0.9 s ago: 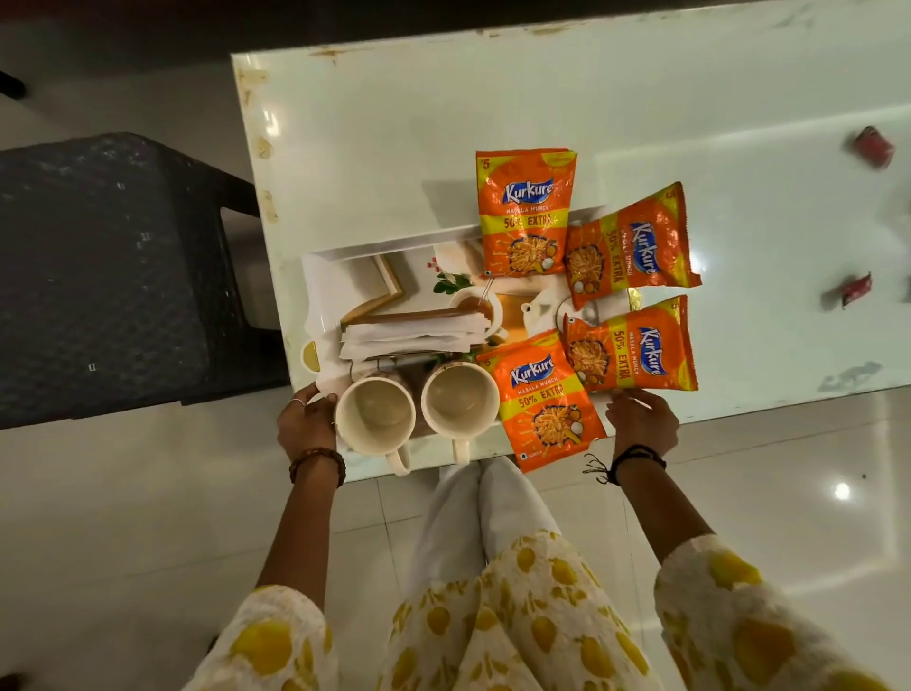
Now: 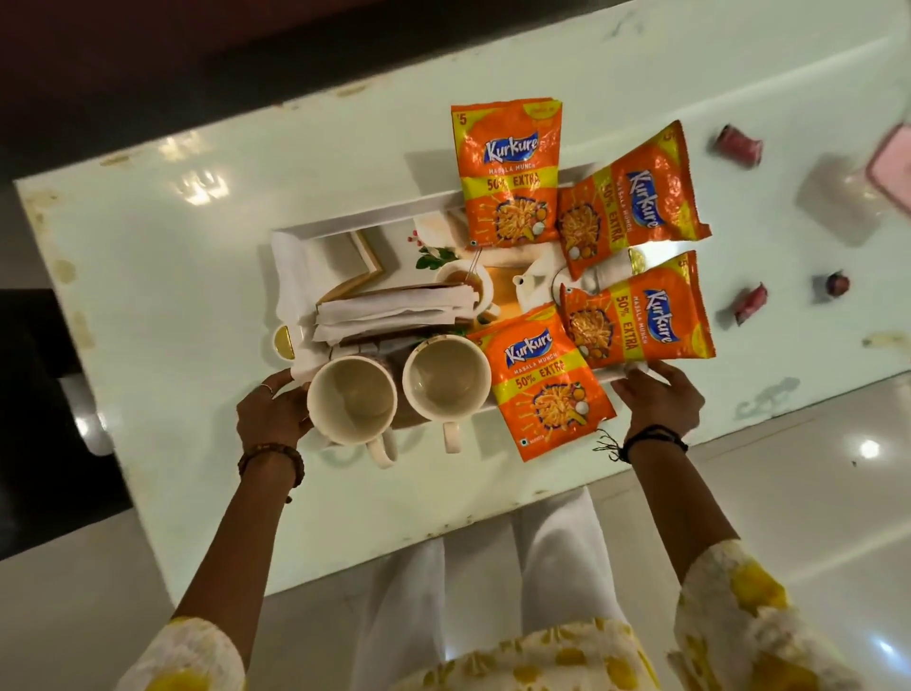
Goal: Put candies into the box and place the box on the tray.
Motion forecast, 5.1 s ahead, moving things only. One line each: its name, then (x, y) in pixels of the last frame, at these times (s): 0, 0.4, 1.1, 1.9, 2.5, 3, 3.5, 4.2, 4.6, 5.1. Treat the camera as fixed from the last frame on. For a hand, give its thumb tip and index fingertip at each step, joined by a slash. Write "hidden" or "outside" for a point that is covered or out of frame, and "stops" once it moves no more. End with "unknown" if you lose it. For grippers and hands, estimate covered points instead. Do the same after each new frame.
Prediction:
white serving tray with mugs and snack packets: (453, 306) (512, 232) (519, 236) (532, 228) stops
clear plastic box: (875, 185) (875, 185) (875, 185) (875, 185) (868, 185) (879, 254) (765, 349) (764, 357) (765, 342) (774, 314)
pink box lid: (897, 168) (897, 168) (897, 168) (897, 168) outside outside (854, 190) outside stops
red wrapped candy: (750, 302) (750, 302) (750, 302) (759, 303) (782, 295) (782, 295) (782, 295) (766, 337) (771, 320) (779, 286)
dark and orange wrapped candy: (837, 285) (837, 285) (837, 285) (837, 285) (837, 285) (837, 285) hidden hidden (825, 275) (782, 307)
left hand: (308, 389)/(300, 369) (368, 329)/(351, 318) (377, 337)/(360, 319) (831, 315)/(812, 279) (889, 201)/(836, 200) outside/(860, 214) (772, 324)/(755, 308) (759, 338)/(760, 319) (741, 319)/(790, 311) (791, 286)/(798, 282)
right hand: (625, 369)/(640, 362) (683, 289)/(695, 283) (684, 290)/(697, 283) (848, 318)/(841, 285) (901, 216)/outside outside (817, 247)/(798, 204) (862, 276)/(859, 265) (838, 280)/(842, 253) (779, 157)/(759, 135)

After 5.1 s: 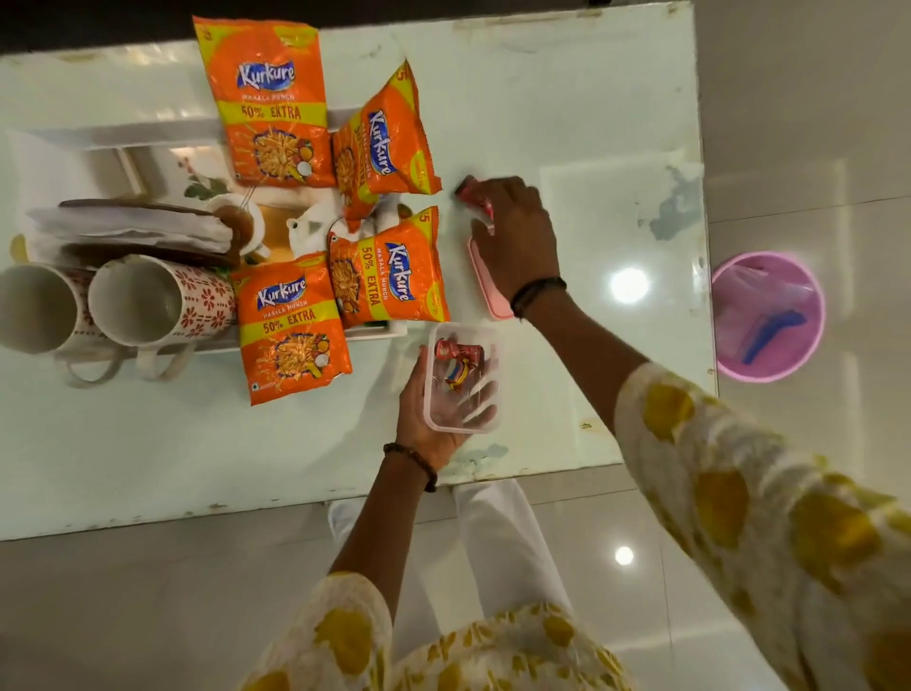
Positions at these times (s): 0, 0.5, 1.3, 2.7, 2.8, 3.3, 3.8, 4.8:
clear plastic box: (461, 378) (448, 381) (449, 387) (459, 367) (462, 357) (292, 346) outside (96, 179)
pink box lid: (492, 282) (492, 282) (527, 287) (463, 359) (465, 349) (267, 345) outside (91, 167)
red wrapped candy: (458, 350) (445, 352) (438, 361) hidden hidden hidden hidden hidden
red wrapped candy: (475, 198) (453, 320) (445, 409) hidden hidden hidden hidden hidden
dark and orange wrapped candy: (457, 373) (447, 375) (441, 384) hidden hidden hidden hidden hidden
left hand: (440, 353)/(484, 351) (421, 352)/(462, 349) (408, 365)/(448, 357) (444, 340)/(423, 317) (435, 336)/(423, 308) (220, 255)/(262, 299) outside outside
right hand: (484, 218)/(474, 191) (474, 333)/(467, 317) (517, 298)/(540, 246) (503, 368)/(506, 347) (513, 358)/(487, 348) (364, 279)/(330, 270) (28, 132)/(90, 146) (233, 218)/(253, 216)

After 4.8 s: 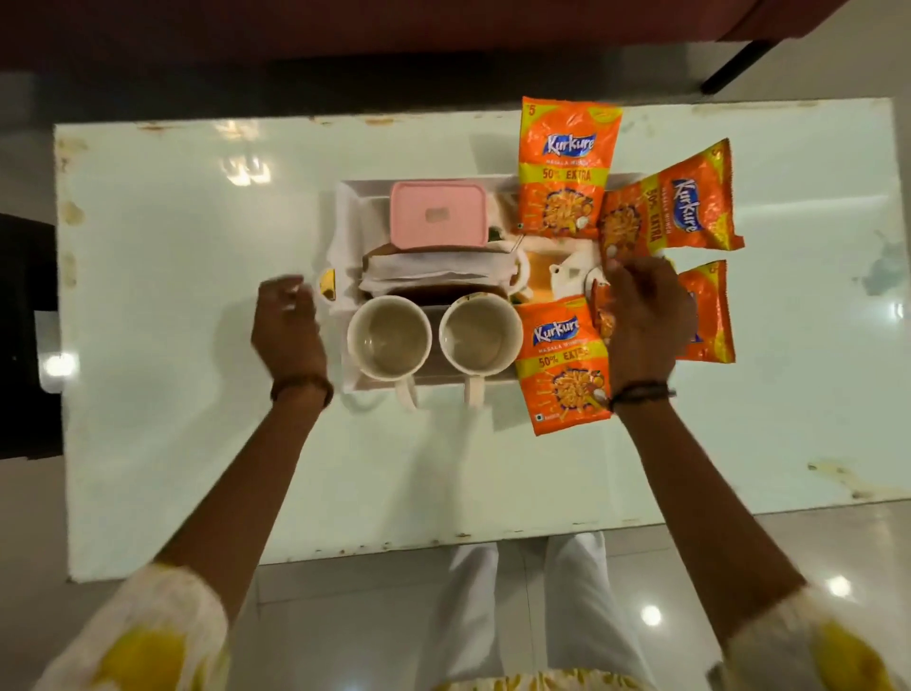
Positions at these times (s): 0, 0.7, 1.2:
white serving tray with mugs and snack packets: (491, 282) (507, 290) (523, 323)
clear plastic box: (438, 225) (447, 231) (465, 266)
pink box lid: (438, 215) (446, 224) (465, 260)
left hand: (307, 292)/(305, 279) (372, 385)/(366, 377) (385, 423)/(379, 411)
right hand: (616, 265)/(615, 264) (669, 356)/(670, 347) (687, 396)/(689, 386)

